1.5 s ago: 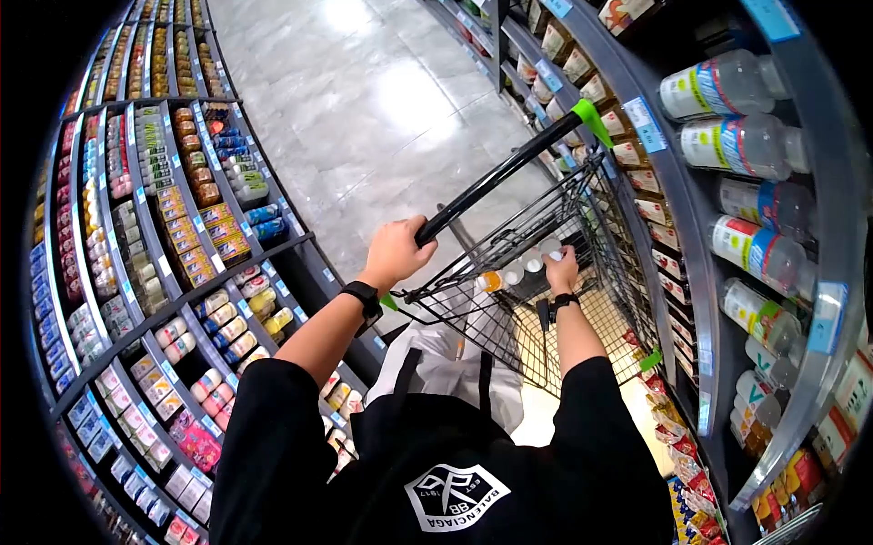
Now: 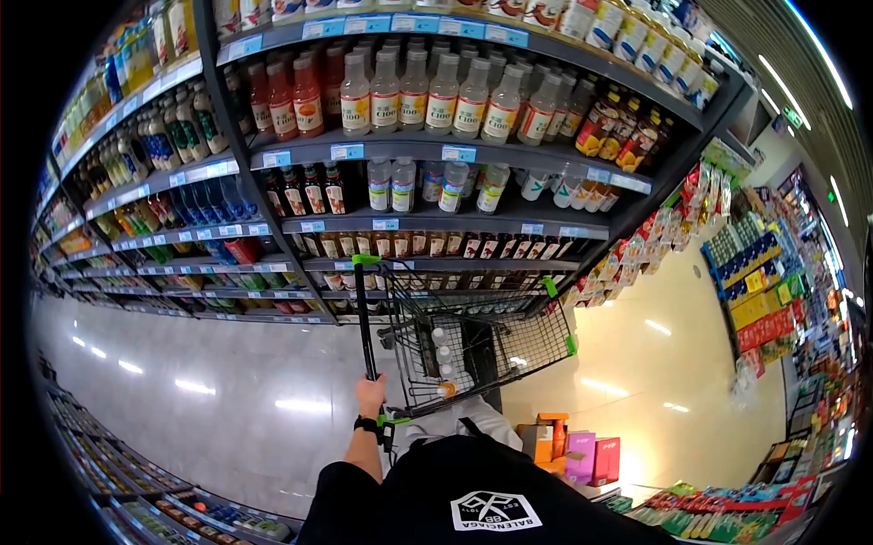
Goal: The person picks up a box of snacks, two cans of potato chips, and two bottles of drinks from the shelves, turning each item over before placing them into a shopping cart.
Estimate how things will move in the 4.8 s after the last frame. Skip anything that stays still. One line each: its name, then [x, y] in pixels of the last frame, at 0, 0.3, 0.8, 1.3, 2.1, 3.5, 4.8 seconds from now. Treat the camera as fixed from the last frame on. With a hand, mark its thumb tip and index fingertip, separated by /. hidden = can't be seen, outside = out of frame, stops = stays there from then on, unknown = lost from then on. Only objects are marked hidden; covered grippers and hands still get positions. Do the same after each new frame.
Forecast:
black wire shopping cart with green corners: [457, 334] [449, 341] [428, 350] [408, 352] [412, 355] [391, 340] [391, 340]
clear drink bottle with green and yellow label: [492, 187] [492, 187] [492, 187] [492, 187] [494, 188] [480, 331] [393, 396]
left hand: [384, 374]/[379, 379] [372, 377]/[366, 382] [339, 380]/[333, 391] [325, 395]/[296, 385] [408, 413]/[394, 405] [452, 347]/[508, 353] [427, 437]/[402, 399]
right hand: [547, 477]/[550, 473] [556, 449]/[555, 448] [551, 452]/[551, 451] [559, 417]/[559, 414] [503, 194]/[519, 173] [516, 292]/[468, 289] [385, 386]/[401, 333]

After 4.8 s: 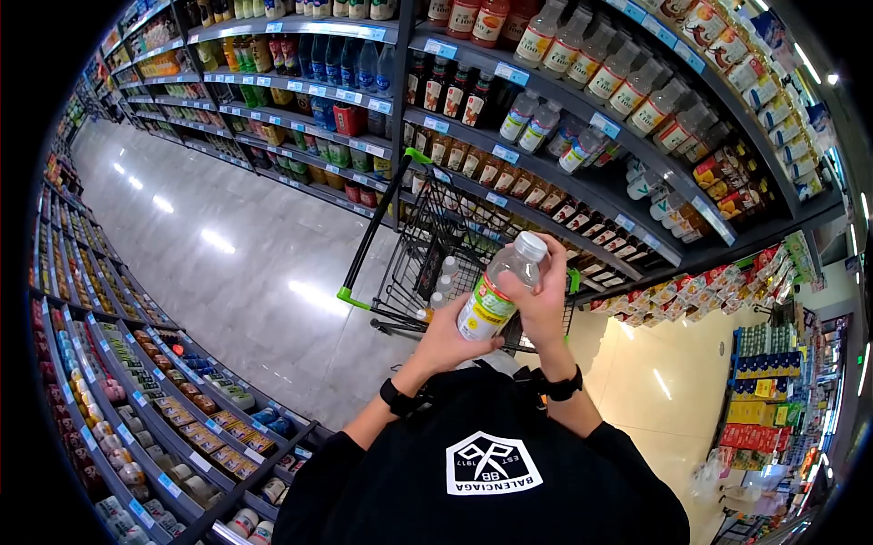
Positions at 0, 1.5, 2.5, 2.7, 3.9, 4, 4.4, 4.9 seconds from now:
clear drink bottle with green and yellow label: [499, 289] [524, 284] [466, 234] [462, 237] [450, 244] stops
left hand: [501, 345]/[488, 302] [512, 312]/[501, 279] [442, 462]/[431, 459] [445, 471]/[434, 465] [353, 446]/[358, 437] [351, 448]/[356, 440] [359, 447]/[357, 443] [354, 436]/[354, 433]
right hand: [506, 273]/[535, 236] [536, 257]/[543, 261] [467, 246]/[460, 237] [462, 248]/[456, 236] [477, 405]/[475, 396] [471, 403]/[469, 394] [478, 405]/[476, 394] [521, 429]/[520, 421]

